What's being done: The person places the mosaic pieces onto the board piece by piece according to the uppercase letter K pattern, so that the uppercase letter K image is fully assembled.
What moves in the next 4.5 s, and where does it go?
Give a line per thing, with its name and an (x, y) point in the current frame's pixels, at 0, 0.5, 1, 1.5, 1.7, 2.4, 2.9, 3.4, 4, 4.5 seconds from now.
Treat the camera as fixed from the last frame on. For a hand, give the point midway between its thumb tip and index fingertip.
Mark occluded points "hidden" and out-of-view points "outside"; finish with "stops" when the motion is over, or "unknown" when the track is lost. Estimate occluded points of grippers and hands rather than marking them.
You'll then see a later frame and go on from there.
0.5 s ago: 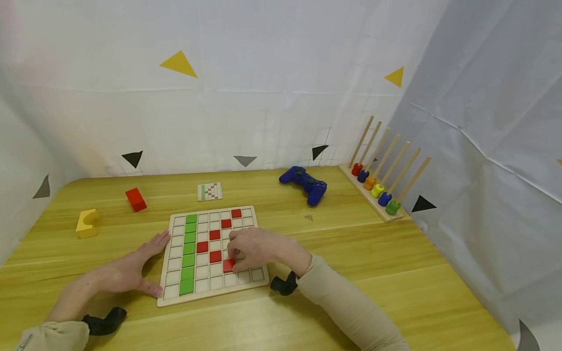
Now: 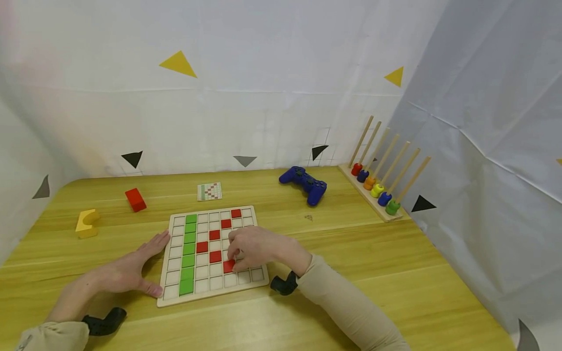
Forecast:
red square mosaic tile: hidden (278, 256) (278, 256) (280, 255) (279, 255) (281, 251) (278, 251) (253, 264) (246, 278) hidden
right hand: (238, 268) (245, 256) (280, 247) (281, 262) (281, 260) (287, 251) (285, 253) (261, 266) (254, 278) unknown

